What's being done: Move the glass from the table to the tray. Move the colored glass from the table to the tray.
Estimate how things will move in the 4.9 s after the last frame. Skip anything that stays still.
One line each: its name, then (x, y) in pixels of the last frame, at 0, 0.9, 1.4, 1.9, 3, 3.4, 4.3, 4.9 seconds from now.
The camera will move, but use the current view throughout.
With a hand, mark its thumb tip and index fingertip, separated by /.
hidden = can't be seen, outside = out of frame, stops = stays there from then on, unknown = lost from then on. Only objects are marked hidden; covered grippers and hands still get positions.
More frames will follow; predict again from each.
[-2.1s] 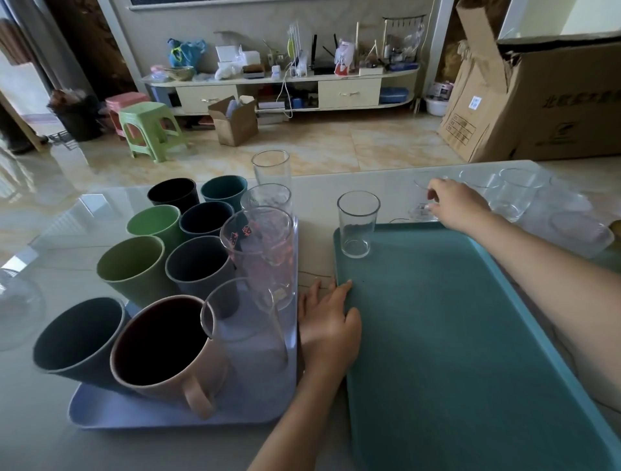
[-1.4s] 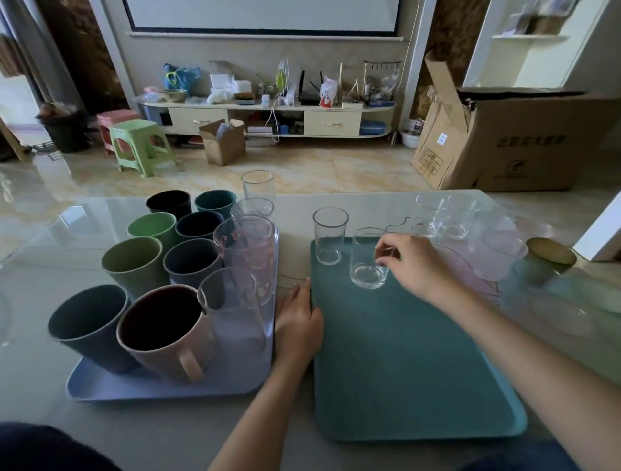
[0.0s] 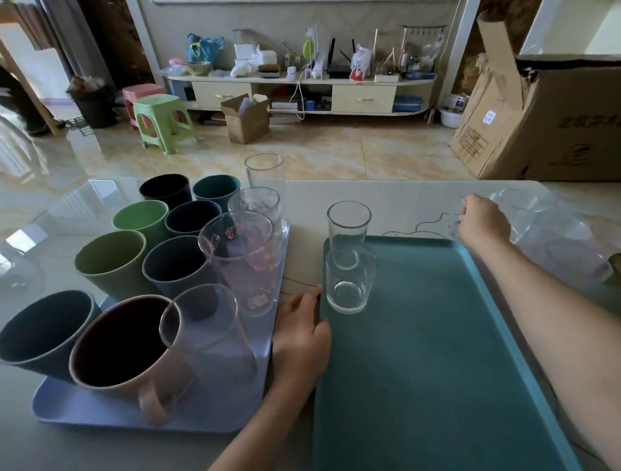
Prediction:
clear glass tumbler: (466, 218) (381, 333) (350, 338) (357, 316) stops
clear glass tumbler: (514, 212) (514, 212) (514, 212) (514, 212) (491, 209) (467, 293) (357, 403) (356, 404)
left hand: (320, 321)/(323, 285) (319, 353)/(330, 328) (315, 348)/(324, 320) (314, 350)/(321, 322) (325, 319)/(327, 294) (316, 324)/(324, 296) (320, 351)/(329, 321) (408, 218)/(432, 200)
right hand: (474, 214)/(469, 211) (385, 343)/(379, 337) (362, 356)/(345, 355) (444, 312)/(431, 280) (508, 200)/(505, 198) (491, 308)/(492, 307) (387, 417)/(366, 364) (545, 407)/(536, 395)

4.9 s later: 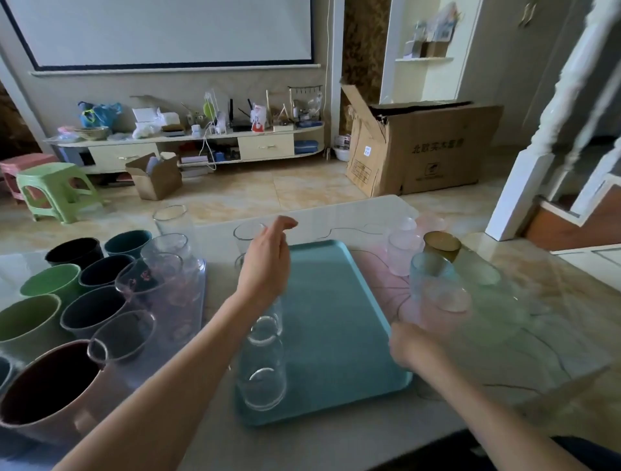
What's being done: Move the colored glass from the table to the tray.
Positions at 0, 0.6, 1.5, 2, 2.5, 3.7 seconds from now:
frosted white cup: (404, 253) (402, 254) (292, 246) stops
textured pink cup: (444, 309) (444, 309) (444, 309) (444, 309) (435, 299) (314, 281)
left hand: (277, 234)/(291, 219) (394, 245)/(394, 245) (291, 243)/(288, 247) (329, 236)/(336, 222) (409, 299)/(411, 304) (368, 255)/(368, 248)
right hand: (398, 341)/(398, 337) (400, 339)/(395, 337) (396, 346)/(393, 353) (397, 346)/(396, 352) (391, 340)/(388, 332) (401, 295)/(413, 299)

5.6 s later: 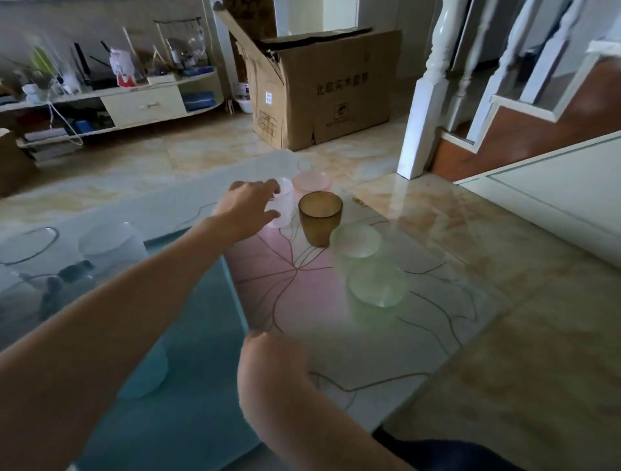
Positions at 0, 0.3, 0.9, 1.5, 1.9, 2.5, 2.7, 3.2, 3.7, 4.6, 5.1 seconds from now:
frosted white cup: (278, 202) (271, 200) (100, 438) (92, 468) (91, 463) stops
textured pink cup: (311, 184) (311, 184) (311, 184) (311, 184) (311, 184) (310, 182) (290, 188) (192, 216) (189, 228) (176, 219) (176, 219)
textured amber cup: (320, 218) (320, 218) (320, 218) (320, 218) (320, 218) (320, 218) (320, 218) (320, 218) (320, 218) (264, 213) (191, 265)
left hand: (277, 209)/(277, 187) (264, 196)/(265, 192) outside outside/(84, 470) (181, 255)/(197, 257) (290, 190)/(301, 181) (278, 187)/(278, 183) (185, 214)/(180, 202) (176, 233)/(173, 217) (255, 209)/(257, 213) (184, 267)/(186, 267)

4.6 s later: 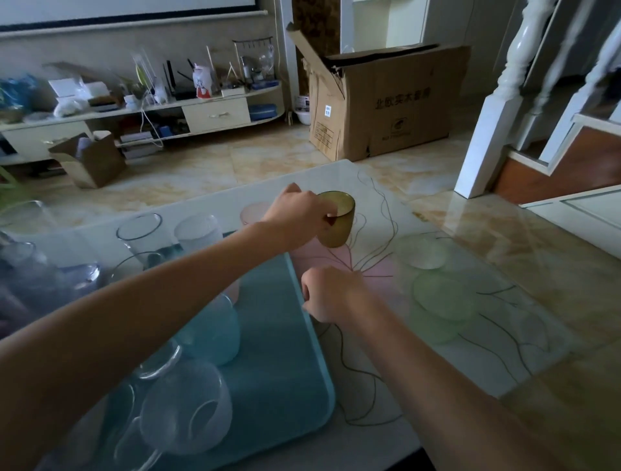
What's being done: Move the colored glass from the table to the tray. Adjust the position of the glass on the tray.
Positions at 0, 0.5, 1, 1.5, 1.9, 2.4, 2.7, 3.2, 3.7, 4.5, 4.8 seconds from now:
clear glass tumbler: (121, 429) (121, 429) (121, 429) (121, 429) (121, 429) (121, 429) (121, 429) (121, 429) (121, 429) (160, 374) (166, 371)
frosted white cup: (186, 407) (186, 407) (186, 407) (186, 407) (186, 407) (186, 407) (186, 407) (186, 407) (186, 407) (229, 368) (234, 367)
textured amber cup: (335, 218) (268, 259) (253, 271) stops
textured green cup: (419, 258) (419, 258) (421, 257) (424, 257) (323, 267) (281, 316) (258, 331) stops
textured green cup: (441, 306) (441, 306) (441, 307) (440, 308) (436, 311) (405, 312) (376, 314) (287, 388) (304, 374) (331, 360) (338, 361)
teal plastic tray: (233, 345) (233, 345) (233, 345) (233, 345) (233, 345) (233, 345) (233, 345) (233, 345) (231, 339) (237, 331) (236, 334)
left hand: (328, 213)/(330, 217) (263, 259)/(264, 259) (312, 242)/(327, 227) (403, 263)/(410, 268) (317, 259)/(318, 255) (277, 320)/(278, 320) (253, 303)/(271, 258) (33, 410)/(10, 334) (99, 452)/(114, 412) (125, 396)/(150, 366) (110, 315)/(125, 306)
right hand: (310, 293)/(308, 291) (305, 310)/(312, 298) (365, 273)/(360, 274) (426, 303)/(450, 316) (428, 322)/(434, 323) (393, 322)/(402, 329) (374, 309)/(380, 321) (295, 417)/(293, 420) (376, 333)/(362, 340) (339, 392)/(346, 417) (376, 285)/(364, 285)

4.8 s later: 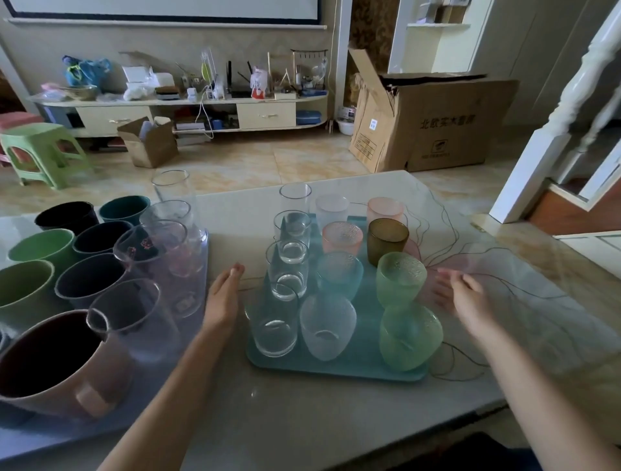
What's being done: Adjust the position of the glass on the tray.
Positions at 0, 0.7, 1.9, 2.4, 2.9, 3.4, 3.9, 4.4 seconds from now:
clear glass tumbler: (273, 320) (266, 336) (287, 315) (287, 312) (288, 309) stops
frosted white cup: (328, 325) (331, 355) (338, 330) (339, 326) (339, 322) stops
textured green cup: (400, 280) (395, 277) (386, 272) stops
textured green cup: (409, 336) (421, 364) (395, 333) (396, 327) (397, 321) (398, 316) stops
left hand: (238, 268)/(242, 264) (268, 202)/(285, 206) (229, 296)/(232, 276) unknown
right hand: (453, 276)/(437, 276) (412, 198)/(388, 198) (466, 348)/(482, 331) unknown

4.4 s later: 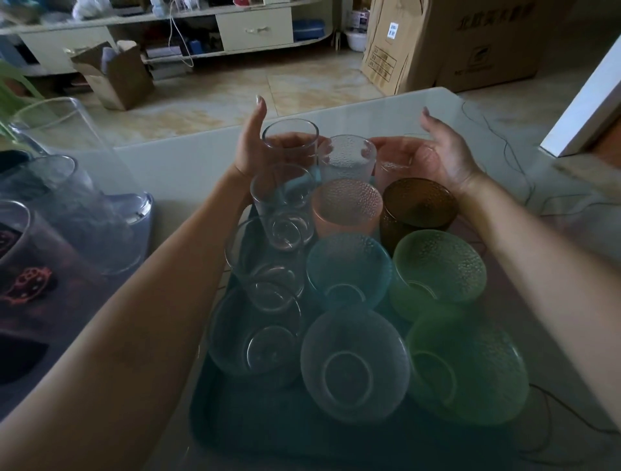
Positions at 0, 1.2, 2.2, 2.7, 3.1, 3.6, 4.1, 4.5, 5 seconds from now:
clear glass tumbler: (267, 262) (267, 262) (267, 262) (267, 262) (267, 262) (267, 262) (269, 265) (269, 274) (270, 275)
clear glass tumbler: (258, 335) (258, 335) (251, 362) (248, 373) (252, 362) (250, 372) stops
textured green cup: (467, 364) (467, 364) (447, 360) stops
left hand: (262, 104)/(317, 151) (228, 328)/(219, 279) (273, 419)/(228, 327) (304, 446)/(218, 312) (295, 407)/(229, 311) (164, 270)/(177, 241) (238, 245)/(256, 231) (243, 251)/(257, 239) (249, 174)/(255, 187)
right hand: (416, 112)/(371, 149) (534, 350)/(510, 294) (434, 414)/(463, 314) (434, 420)/(481, 289) (432, 417)/(470, 294) (501, 232)/(480, 209) (441, 253)/(448, 248) (449, 266)/(444, 251) (449, 226)/(456, 206)

